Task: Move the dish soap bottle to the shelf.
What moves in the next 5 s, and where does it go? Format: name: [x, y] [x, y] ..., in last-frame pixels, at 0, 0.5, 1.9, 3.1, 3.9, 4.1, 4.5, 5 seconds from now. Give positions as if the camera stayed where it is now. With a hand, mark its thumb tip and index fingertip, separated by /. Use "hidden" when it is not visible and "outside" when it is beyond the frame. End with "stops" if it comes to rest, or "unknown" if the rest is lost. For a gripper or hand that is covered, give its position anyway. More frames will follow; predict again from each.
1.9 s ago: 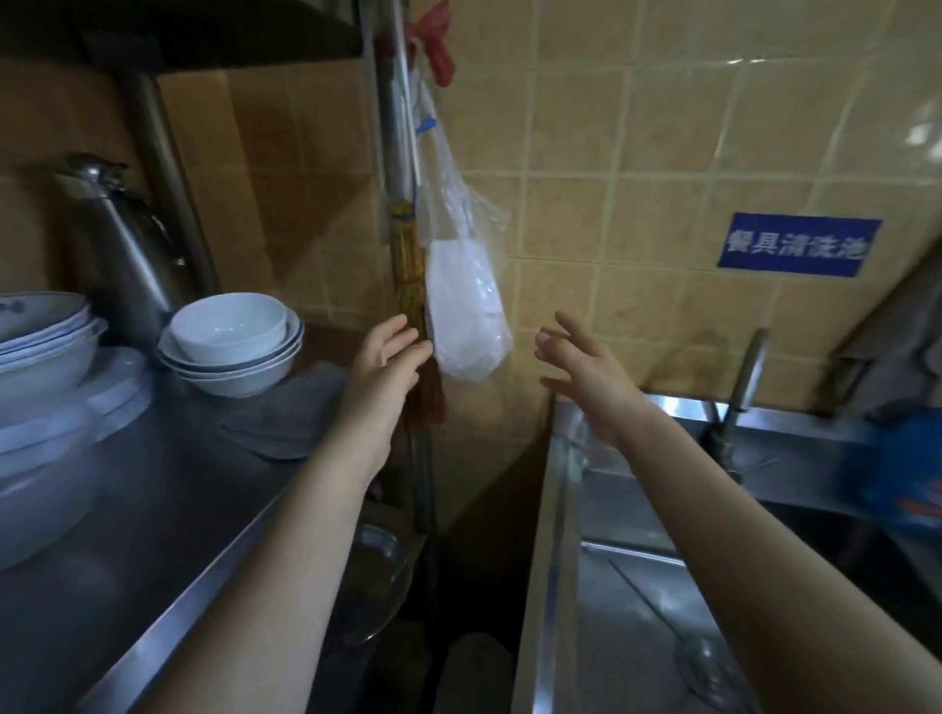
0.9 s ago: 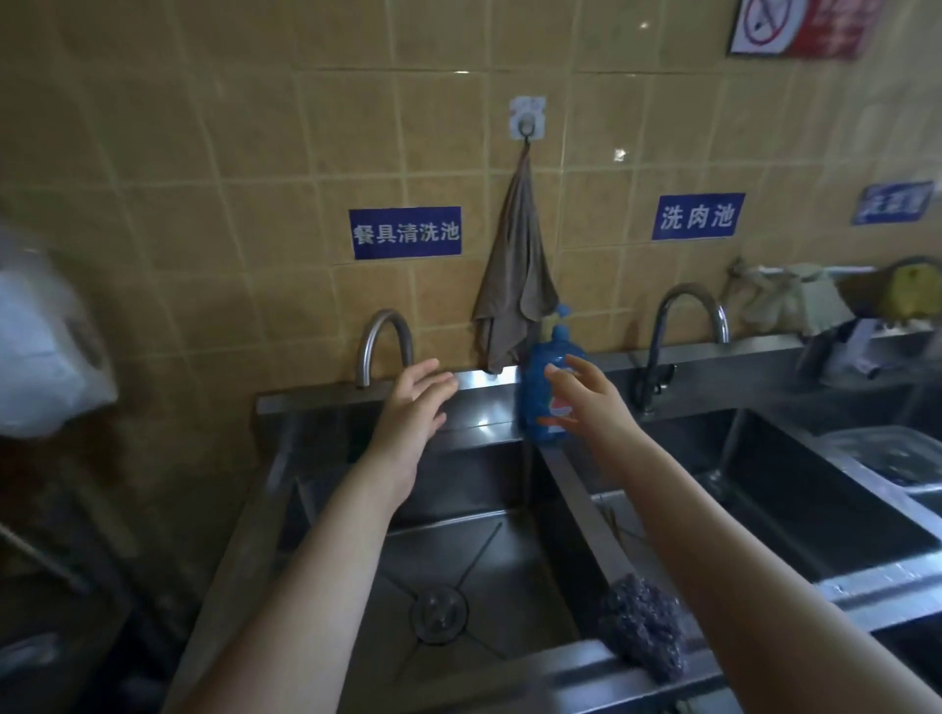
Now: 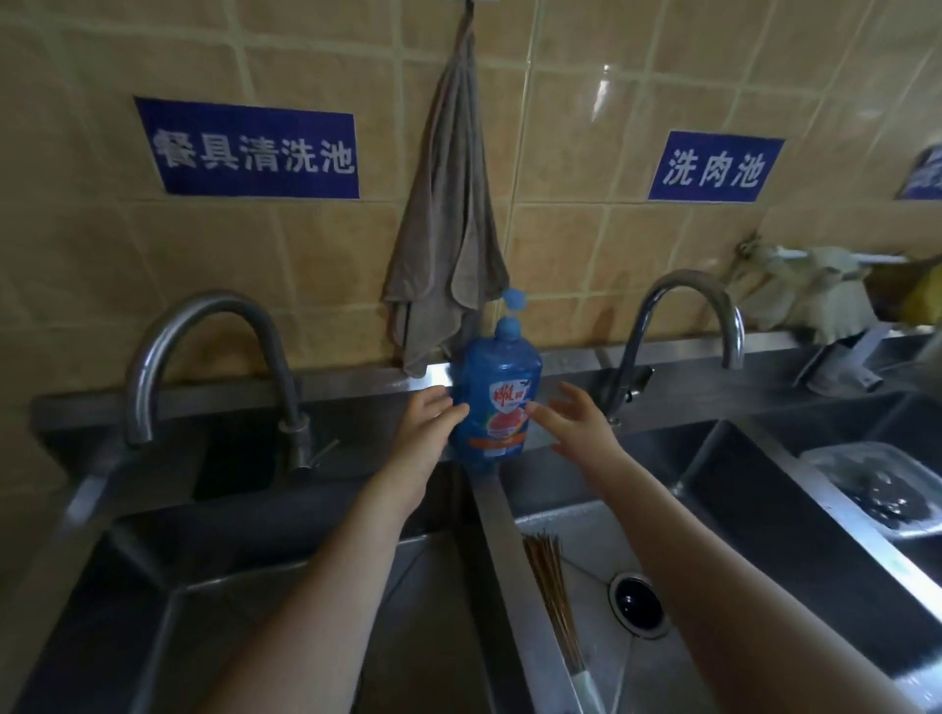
blue dish soap pump bottle: [496, 392] [496, 392] [483, 401] [502, 448] hidden hidden hidden hidden
left hand: [465, 405]/[451, 385] [499, 388]/[472, 373] [497, 417]/[481, 387] [609, 487]/[515, 446] unknown
right hand: [527, 405]/[557, 382] [519, 405]/[527, 374] [489, 433]/[484, 393] [601, 551]/[500, 422] unknown

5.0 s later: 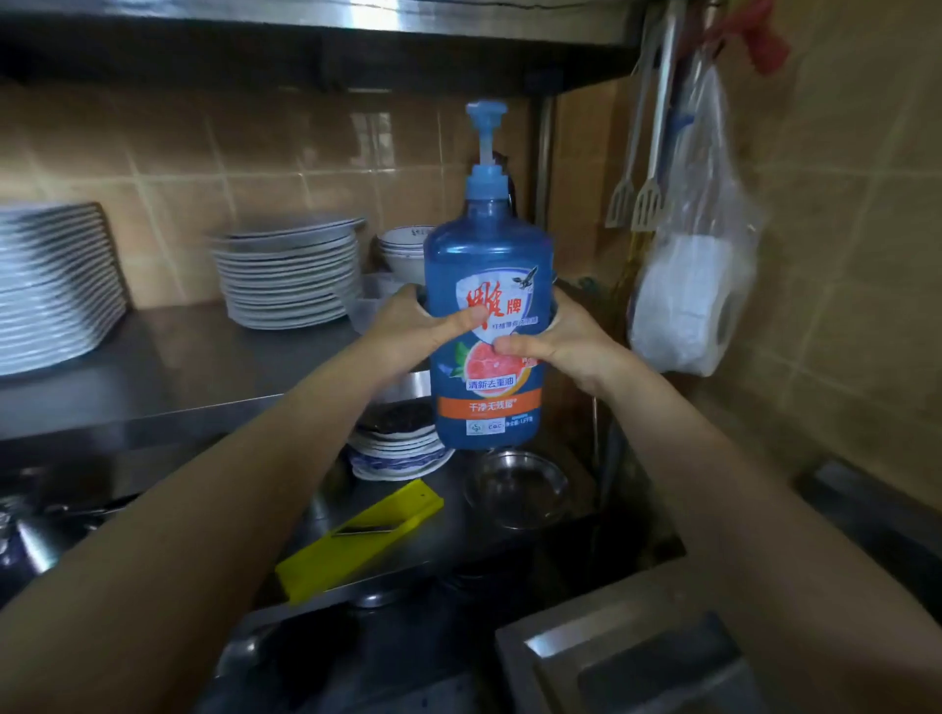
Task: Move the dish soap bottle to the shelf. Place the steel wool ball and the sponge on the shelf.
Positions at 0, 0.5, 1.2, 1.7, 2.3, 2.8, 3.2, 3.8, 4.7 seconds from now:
blue dish soap pump bottle: [489, 317] [434, 283] [413, 278] [431, 275] [431, 277] [432, 278] [430, 278] [430, 278] hidden
left hand: [492, 307]/[462, 294] [431, 272]/[421, 262] [409, 268]/[390, 264] [431, 269]/[411, 261] [427, 294]/[407, 269] [426, 294]/[406, 266] [400, 281]/[386, 264] [510, 354]/[521, 319] outside
right hand: [490, 351]/[503, 300] [434, 308]/[449, 274] [412, 295]/[426, 270] [431, 293]/[441, 272] [436, 291]/[440, 269] [438, 294]/[445, 271] [448, 282]/[470, 265] [617, 378]/[651, 382] unknown

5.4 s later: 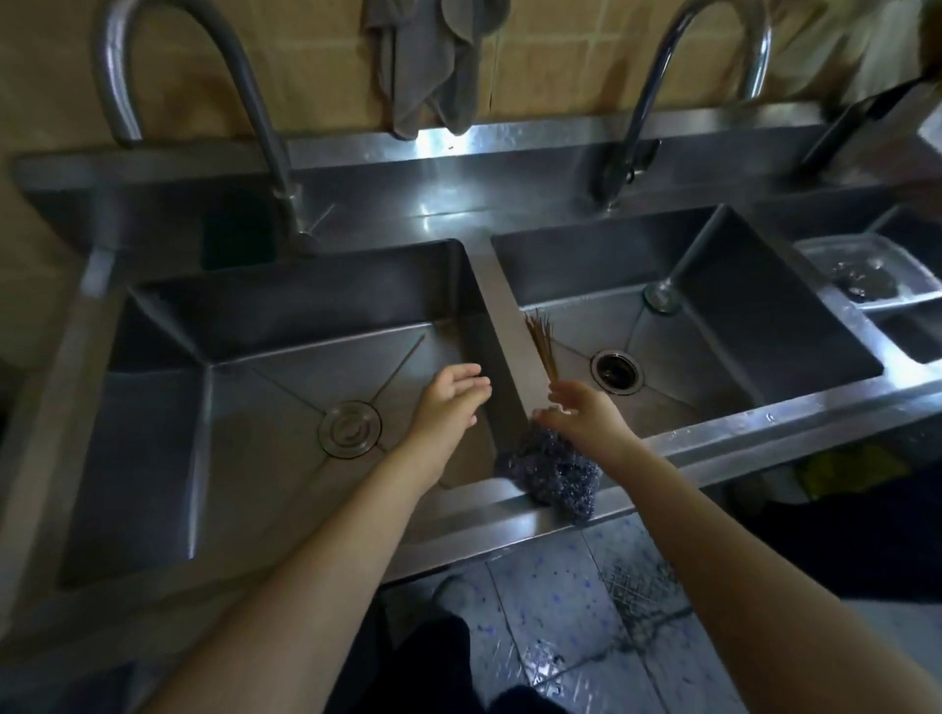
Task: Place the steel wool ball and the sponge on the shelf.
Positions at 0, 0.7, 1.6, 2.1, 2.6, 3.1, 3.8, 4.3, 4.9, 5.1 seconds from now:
steel wool ball: [553, 471] [577, 441] [401, 339] [220, 311] [223, 292] [258, 307] [280, 306] [268, 304] [64, 342] outside
dark green sponge: [238, 236] [238, 236] [238, 236] [238, 236] [238, 236] [238, 236] [254, 246] [187, 263] outside outside
left hand: [486, 383]/[483, 368] [505, 422]/[501, 408] [308, 370]/[301, 362] [73, 330]/[81, 321] [153, 251]/[155, 249] [217, 249]/[213, 251] [238, 246]/[235, 250] [173, 274]/[161, 266] outside outside
right hand: [531, 414]/[547, 385] [555, 433]/[574, 400] [408, 326]/[414, 322] [265, 295]/[278, 292] [260, 286]/[276, 286] [288, 304]/[299, 306] [311, 305]/[318, 306] [297, 298]/[304, 297] [94, 308]/[121, 311] outside

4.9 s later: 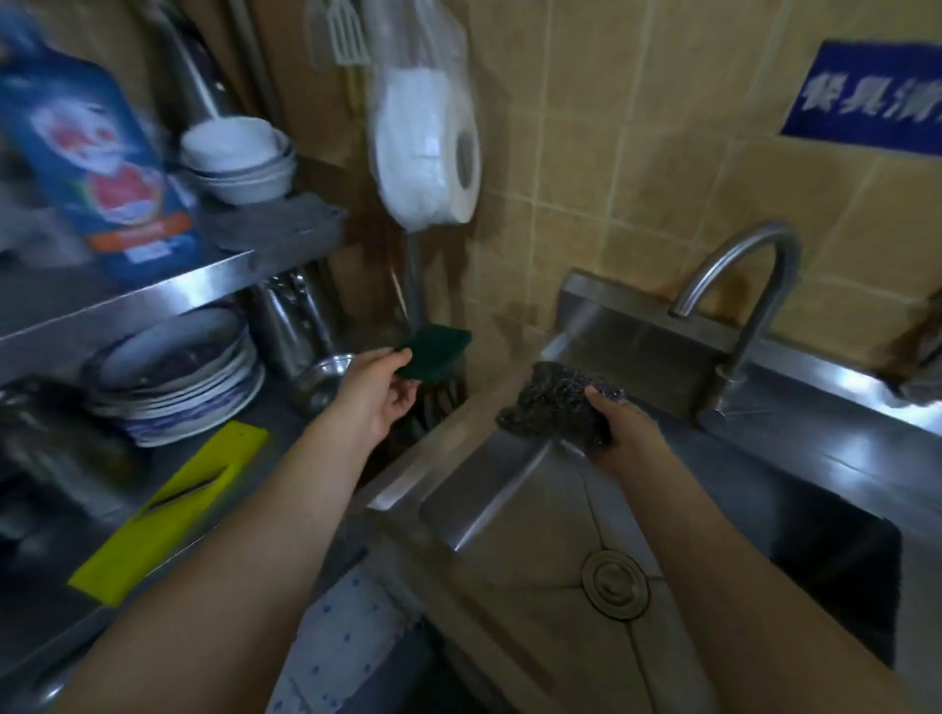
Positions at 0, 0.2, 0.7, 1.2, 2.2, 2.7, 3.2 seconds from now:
steel wool ball: [558, 405] [488, 389] [220, 343] [90, 306] [20, 306] [23, 309] [29, 313]
dark green sponge: [433, 352] [302, 363] outside outside outside outside outside
left hand: [409, 354]/[403, 350] [276, 365]/[263, 371] outside outside outside outside outside
right hand: [576, 390]/[578, 396] [507, 372]/[510, 376] [219, 309]/[242, 312] [84, 269]/[103, 266] outside/[38, 268] [23, 284]/[57, 280] [23, 271]/[73, 264]

